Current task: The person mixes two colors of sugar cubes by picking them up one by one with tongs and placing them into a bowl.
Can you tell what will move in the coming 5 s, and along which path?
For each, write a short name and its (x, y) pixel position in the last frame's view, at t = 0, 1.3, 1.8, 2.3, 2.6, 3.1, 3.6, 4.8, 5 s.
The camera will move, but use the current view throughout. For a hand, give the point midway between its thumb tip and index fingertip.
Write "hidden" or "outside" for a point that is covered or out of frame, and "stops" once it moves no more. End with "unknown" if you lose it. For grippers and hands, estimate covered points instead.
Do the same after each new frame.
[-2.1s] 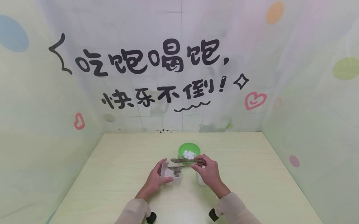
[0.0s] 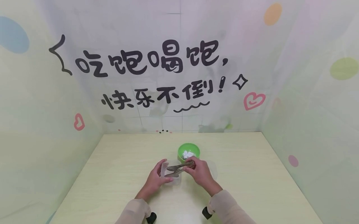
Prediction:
metal tongs: (181, 169) (180, 169) (183, 166) (186, 162) (187, 160) (192, 156) (196, 154) (188, 161) (185, 163)
brown sugar cube: hidden (168, 173) (169, 169) (171, 166) (172, 162) (176, 155) hidden hidden hidden
right hand: (179, 166) (179, 168) (181, 165) (185, 162) (187, 159) (192, 156) (195, 155) (188, 160) (186, 163)

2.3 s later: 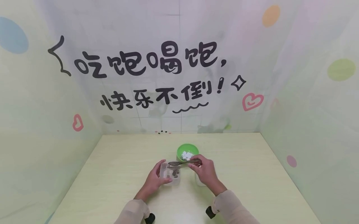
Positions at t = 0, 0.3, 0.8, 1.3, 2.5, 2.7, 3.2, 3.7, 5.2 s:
metal tongs: (185, 163) (186, 160) (191, 157) (194, 155) (186, 161) (184, 164) (181, 169) stops
brown sugar cube: (169, 166) (171, 163) (175, 156) hidden hidden hidden hidden hidden hidden
right hand: (184, 163) (186, 160) (191, 156) (194, 155) (187, 161) (185, 163) (181, 167) stops

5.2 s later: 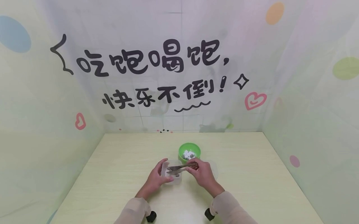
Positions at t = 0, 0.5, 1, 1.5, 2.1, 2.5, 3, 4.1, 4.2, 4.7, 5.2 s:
metal tongs: (182, 167) (185, 163) (189, 159) (193, 156) (198, 154) (197, 155) (190, 159) (183, 167) stops
brown sugar cube: (169, 171) (170, 165) (173, 159) (178, 155) hidden hidden hidden hidden hidden hidden hidden
right hand: (181, 166) (185, 162) (189, 159) (193, 157) (198, 155) (197, 156) (192, 159) (182, 165) (181, 165) (178, 167) (178, 168)

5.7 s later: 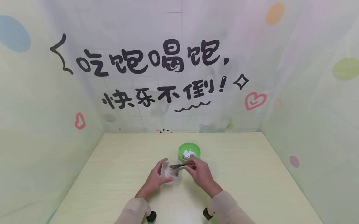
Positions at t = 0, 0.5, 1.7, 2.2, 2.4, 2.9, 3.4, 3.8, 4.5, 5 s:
metal tongs: (182, 166) (184, 162) (195, 154) (196, 154) (193, 155) (188, 162) (185, 165) (183, 166) (180, 167) (180, 167)
brown sugar cube: (172, 168) (171, 164) (181, 152) hidden hidden hidden hidden hidden hidden hidden
right hand: (180, 165) (183, 162) (194, 154) (195, 154) (194, 155) (188, 161) (185, 162) (181, 163) (178, 165) (177, 165)

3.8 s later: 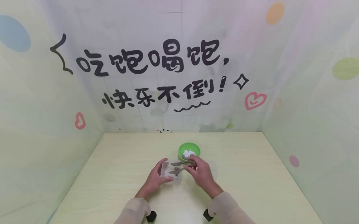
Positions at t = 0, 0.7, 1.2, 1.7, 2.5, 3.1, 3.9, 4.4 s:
metal tongs: (183, 166) (180, 167) (180, 167) (180, 166) (184, 161) (190, 155) (197, 153) (196, 154)
brown sugar cube: hidden hidden hidden (173, 170) (173, 164) (176, 156) hidden hidden
right hand: (181, 163) (178, 165) (177, 165) (177, 166) (183, 160) (190, 154) (197, 152) (196, 153)

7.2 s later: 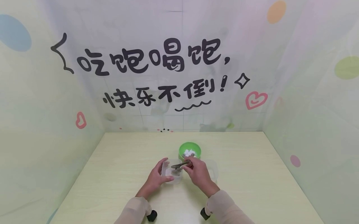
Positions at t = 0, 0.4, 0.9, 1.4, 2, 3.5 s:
metal tongs: (181, 165) (183, 161) (187, 157) (193, 153) (196, 152) (183, 165)
brown sugar cube: (174, 169) (173, 164) (174, 159) (180, 153) hidden hidden
right hand: (179, 164) (181, 161) (186, 156) (192, 153) (196, 152) (182, 160)

